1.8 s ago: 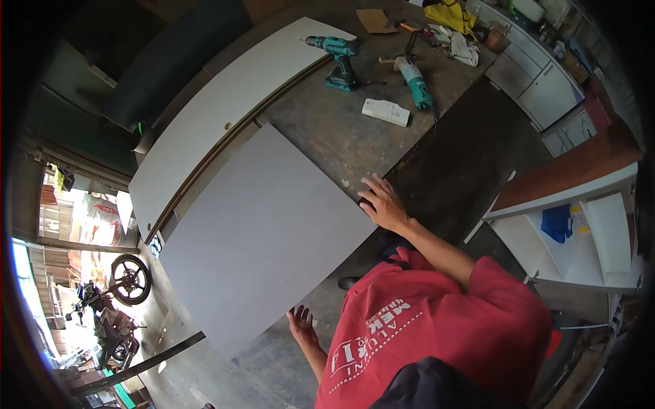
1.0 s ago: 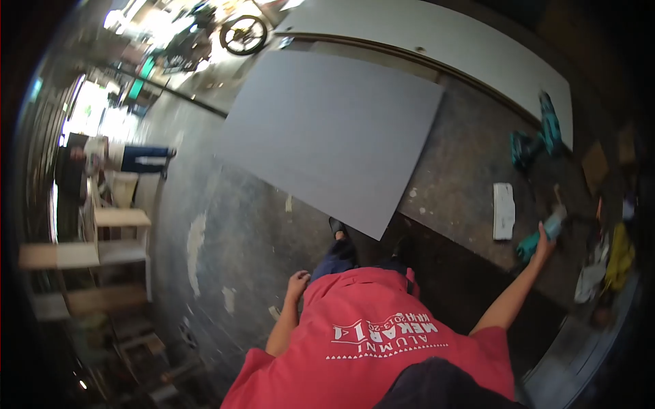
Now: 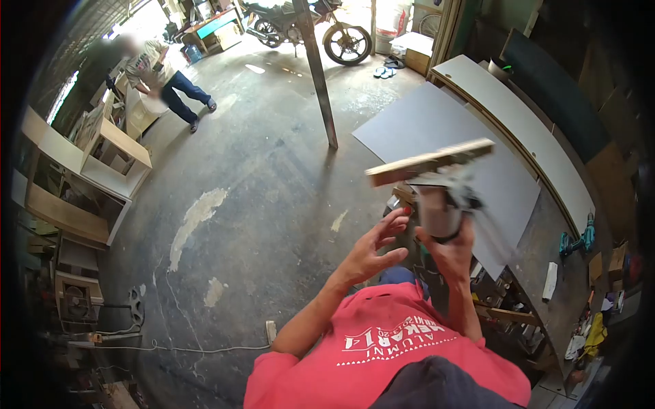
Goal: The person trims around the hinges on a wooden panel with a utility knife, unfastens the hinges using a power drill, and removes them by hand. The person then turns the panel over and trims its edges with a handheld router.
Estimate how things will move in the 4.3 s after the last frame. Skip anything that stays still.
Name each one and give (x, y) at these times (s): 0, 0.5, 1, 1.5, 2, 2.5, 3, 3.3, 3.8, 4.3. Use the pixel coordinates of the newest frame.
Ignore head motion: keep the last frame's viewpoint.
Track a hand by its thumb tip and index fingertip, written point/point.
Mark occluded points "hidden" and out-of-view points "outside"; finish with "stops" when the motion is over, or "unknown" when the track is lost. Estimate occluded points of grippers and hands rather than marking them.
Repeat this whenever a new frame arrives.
teal handheld router: (438, 202) (265, 98) (286, 39) (324, 13) (383, 102) (326, 83) (326, 45) (336, 43) (351, 38) (384, 11)
left hand: (402, 248)/(399, 213) (270, 130)/(289, 130) (265, 53)/(295, 57) (339, 38)/(366, 65) (373, 70)/(382, 78) (395, 96)/(402, 106) (407, 99)/(404, 104) (419, 92)/(426, 98) (430, 93)/(433, 97) (439, 65)/(440, 73)
right hand: (422, 232)/(447, 198) (285, 144)/(279, 124) (272, 98)/(286, 73) (314, 51)/(347, 46) (368, 130)/(389, 152) (299, 99)/(307, 109) (306, 62)/(314, 71) (320, 62)/(329, 69) (332, 54)/(342, 60) (375, 25)/(372, 36)

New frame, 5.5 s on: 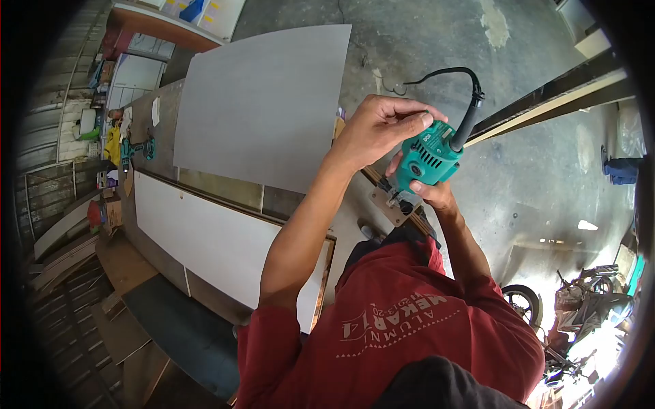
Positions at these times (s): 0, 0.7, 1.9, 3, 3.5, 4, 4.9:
teal handheld router: (424, 164) (399, 167) (332, 185) (327, 186) (323, 187) (321, 188) (320, 192)
grey laminated wooden panel: (261, 107) (268, 119) (288, 165) stops
left hand: (429, 119)/(440, 121) (273, 133)/(254, 122) (275, 134)/(255, 124) (272, 138)/(253, 128) (271, 157)/(250, 147) (272, 173)/(251, 161) (276, 212)/(256, 201)
right hand: (410, 187)/(402, 149) (372, 180)/(385, 146) (312, 186)/(337, 160) (306, 186)/(333, 160) (304, 189)/(326, 162) (305, 186)/(321, 168) (302, 193)/(320, 171)

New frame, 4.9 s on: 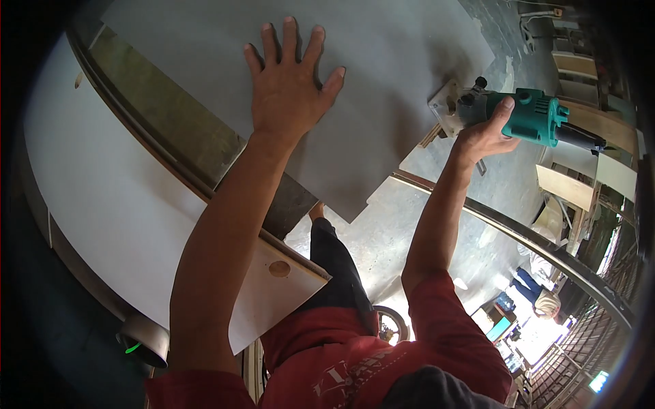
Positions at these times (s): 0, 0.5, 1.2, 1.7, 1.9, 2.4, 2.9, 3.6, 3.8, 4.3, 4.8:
teal handheld router: (505, 112) (501, 114) (499, 116) (502, 115) (499, 116) (501, 115) (501, 130) (364, 263) (360, 276) (335, 319) (328, 349)
grey laminated wooden panel: (317, 66) (317, 66) (317, 66) (317, 66) (317, 66) (317, 66) (317, 66) (270, 130) (279, 151) (233, 230) (200, 181)
left hand: (338, 69)/(319, 29) (308, 101)/(288, 60) (266, 153)/(243, 112) (249, 180)/(224, 142) (246, 189)/(220, 151) (243, 195)/(218, 159) (220, 174)/(197, 139) (346, 156)/(352, 130) (315, 199)/(323, 173) (273, 256)/(276, 236) (177, 178)/(163, 149)
right hand: (511, 98)/(512, 96) (510, 97)/(515, 97) (513, 101)/(517, 100) (512, 100)/(516, 100) (510, 101)/(514, 99) (511, 101)/(516, 99) (519, 122)/(516, 119) (367, 262)/(358, 253) (360, 278)/(354, 266) (331, 325)/(329, 307) (311, 355)/(329, 328)

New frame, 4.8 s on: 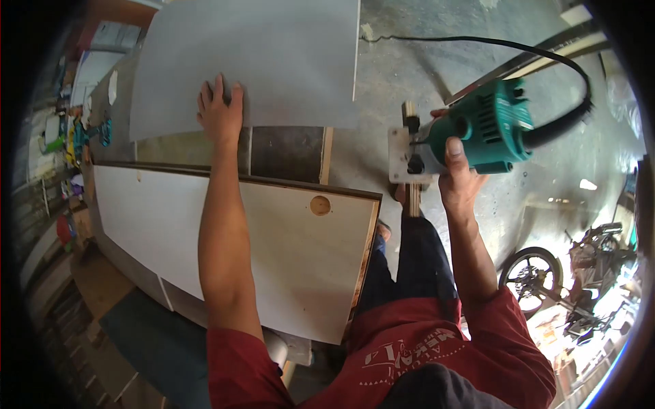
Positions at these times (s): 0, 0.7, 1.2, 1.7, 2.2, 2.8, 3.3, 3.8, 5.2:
teal handheld router: (469, 133) (379, 95) (362, 97) (367, 96) (366, 93) (357, 98) (355, 97) (363, 94) (389, 80)
grey laminated wooden panel: (251, 56) (266, 102) stops
left hand: (239, 87)/(221, 77) (231, 84)/(213, 78) (223, 84)/(207, 77) (225, 91)/(209, 83) (230, 90)/(211, 85) (224, 79)/(206, 76) (222, 76)/(206, 72) (227, 93)/(208, 87) (239, 87)/(219, 81)
right hand: (446, 138)/(451, 109) (352, 89)/(383, 51) (325, 90)/(366, 47) (327, 93)/(371, 47) (331, 86)/(368, 49) (317, 95)/(367, 46) (315, 92)/(362, 49) (323, 92)/(370, 45) (362, 72)/(402, 26)

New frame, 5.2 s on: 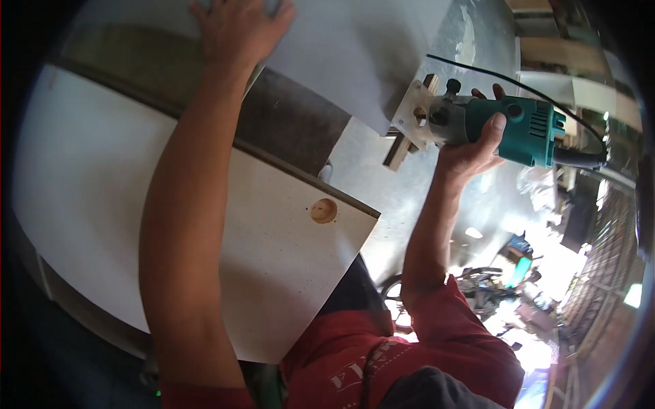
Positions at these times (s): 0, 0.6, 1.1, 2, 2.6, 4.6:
teal handheld router: (489, 125) (496, 170) (544, 97) hidden hidden outside
grey laminated wooden panel: (348, 46) outside outside outside outside outside
left hand: (288, 3)/outside (375, 63)/(380, 35) (408, 13)/outside outside outside outside
right hand: (503, 116)/(514, 97) (495, 171)/(485, 163) (545, 96)/(536, 89) unknown

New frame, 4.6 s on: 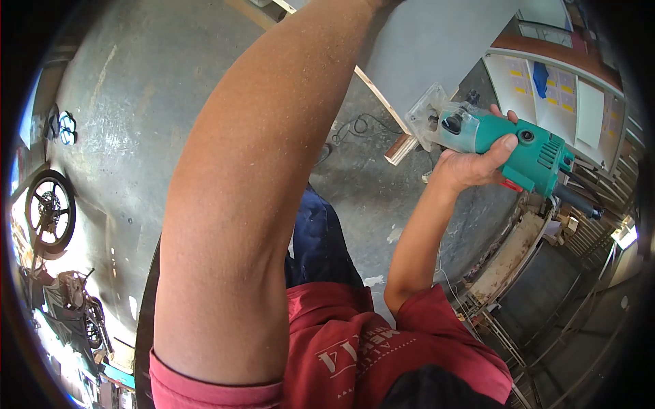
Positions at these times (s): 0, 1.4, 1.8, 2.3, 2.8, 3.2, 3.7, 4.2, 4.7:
teal handheld router: (496, 143) (500, 158) (510, 169) (512, 179) (504, 179) (498, 181) (501, 167) (511, 160) (422, 217)
left hand: outside (262, 90)/(235, 26) (340, 26)/outside (252, 97)/(222, 17) (194, 175)/(157, 112) (173, 213)/(136, 164) (164, 232)/(130, 191) (166, 235)/(131, 197) (162, 223)/(132, 191)
right hand: (512, 136)/(525, 125) (518, 148)/(524, 136) (528, 161)/(537, 142) (533, 175)/(541, 153) (531, 178)/(542, 159) (531, 187)/(538, 167) (531, 168)/(543, 162) (537, 157)/(550, 157) (436, 216)/(436, 197)

